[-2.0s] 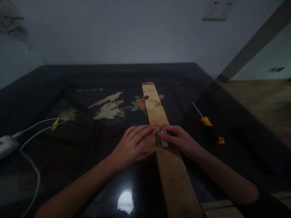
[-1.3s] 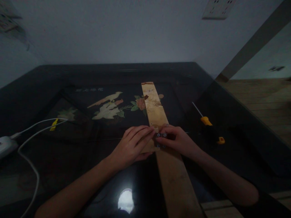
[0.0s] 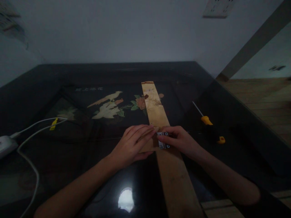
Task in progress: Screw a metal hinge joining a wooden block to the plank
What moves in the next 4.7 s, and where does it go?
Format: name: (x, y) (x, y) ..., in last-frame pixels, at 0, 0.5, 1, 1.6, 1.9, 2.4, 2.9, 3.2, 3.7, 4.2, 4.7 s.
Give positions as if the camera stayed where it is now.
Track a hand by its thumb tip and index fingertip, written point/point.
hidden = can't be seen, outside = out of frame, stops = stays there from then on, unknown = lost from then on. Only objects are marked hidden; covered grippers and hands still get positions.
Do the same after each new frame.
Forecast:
small metal hinge: (163, 140) (164, 139) (166, 137) (165, 136) (165, 137) (166, 136) (165, 138) (163, 139) (162, 143) (162, 146) (159, 150)
small wooden block: (151, 143) (149, 142) (144, 137) (90, 111) (91, 112) (85, 113) stops
left hand: (151, 150)/(156, 131) (150, 149)/(156, 130) (146, 141)/(150, 125) (91, 112)/(86, 107) (93, 113)/(87, 109) (101, 120)/(96, 112) (121, 120)/(123, 115) (160, 142)/(159, 146) (158, 145)/(156, 147) (159, 144)/(157, 147) (162, 150)/(159, 153)

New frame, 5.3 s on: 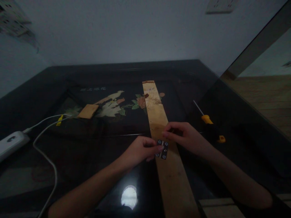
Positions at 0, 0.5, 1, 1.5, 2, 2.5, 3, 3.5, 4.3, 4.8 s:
left hand: (166, 147)/(159, 156) (167, 151)/(159, 159) (164, 152)/(158, 159) (165, 151)/(159, 157) (166, 152)/(159, 157) (167, 152)/(160, 158) (167, 154)/(160, 157) (167, 152)/(159, 156) (166, 151)/(159, 157) (165, 154)/(160, 158)
right hand: (162, 134)/(164, 139) (165, 140)/(167, 144) (164, 151)/(164, 149) (167, 139)/(167, 138) (167, 172)/(163, 158) (163, 162)/(164, 161) (160, 165)/(164, 158) (161, 145)/(165, 147) (160, 143)/(160, 144) (160, 148)/(155, 148)

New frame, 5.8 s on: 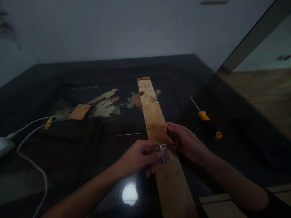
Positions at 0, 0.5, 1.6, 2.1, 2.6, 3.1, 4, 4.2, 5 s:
small metal hinge: (162, 154) (160, 156) (159, 154) (111, 122) (80, 127) (81, 129) (79, 129) (77, 130) hidden
left hand: (165, 154)/(162, 159) (164, 155)/(162, 156) (163, 151)/(161, 154) (114, 122)/(115, 123) (81, 128)/(79, 131) (77, 130)/(75, 129) (75, 130)/(73, 128) (74, 127)/(73, 126) (75, 126)/(76, 125)
right hand: (166, 127)/(165, 133) (161, 154)/(159, 154) (159, 159)/(161, 157) (163, 133)/(160, 136) (162, 127)/(160, 131) (99, 144)/(94, 148) (71, 154)/(71, 147) (75, 153)/(68, 146) (69, 145)/(73, 143)

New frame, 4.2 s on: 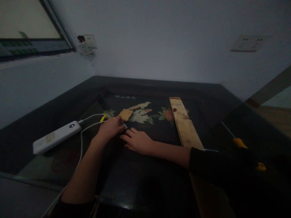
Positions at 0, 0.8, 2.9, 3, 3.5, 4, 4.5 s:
long wooden plank: (192, 144) (192, 144) (192, 144) (192, 144) (193, 144) (169, 139) (145, 120)
right hand: (126, 146)/(121, 138) (123, 138)/(124, 137) (133, 139)/(135, 139) (143, 137)/(145, 137) (190, 161)/(186, 143) (161, 147)/(159, 133) (142, 126)/(141, 116)

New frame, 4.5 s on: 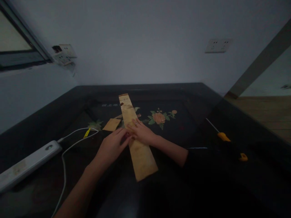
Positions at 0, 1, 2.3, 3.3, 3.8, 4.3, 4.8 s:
yellow and black screwdriver: (227, 141) (218, 138) (103, 122) (104, 116) (108, 116) (110, 117) (114, 118)
left hand: (131, 137)/(130, 138) (151, 176)/(161, 158) (109, 115)/(111, 123) (108, 114)/(106, 114) (111, 114)/(107, 112) (118, 109)/(115, 103) (213, 197)/(196, 203)
right hand: (130, 136)/(128, 125) (216, 139)/(209, 130) (184, 154)/(178, 147) (189, 157)/(182, 155) (188, 157)/(182, 156) (191, 155)/(184, 152) (186, 155)/(169, 162)

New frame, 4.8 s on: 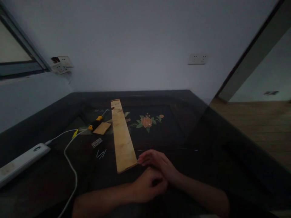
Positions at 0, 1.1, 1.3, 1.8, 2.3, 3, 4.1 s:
left hand: (173, 186)/(162, 194) (166, 182)/(167, 179) (166, 182)/(167, 180) (166, 179)/(166, 181) stops
right hand: (153, 150)/(141, 158) (147, 166)/(139, 169) stops

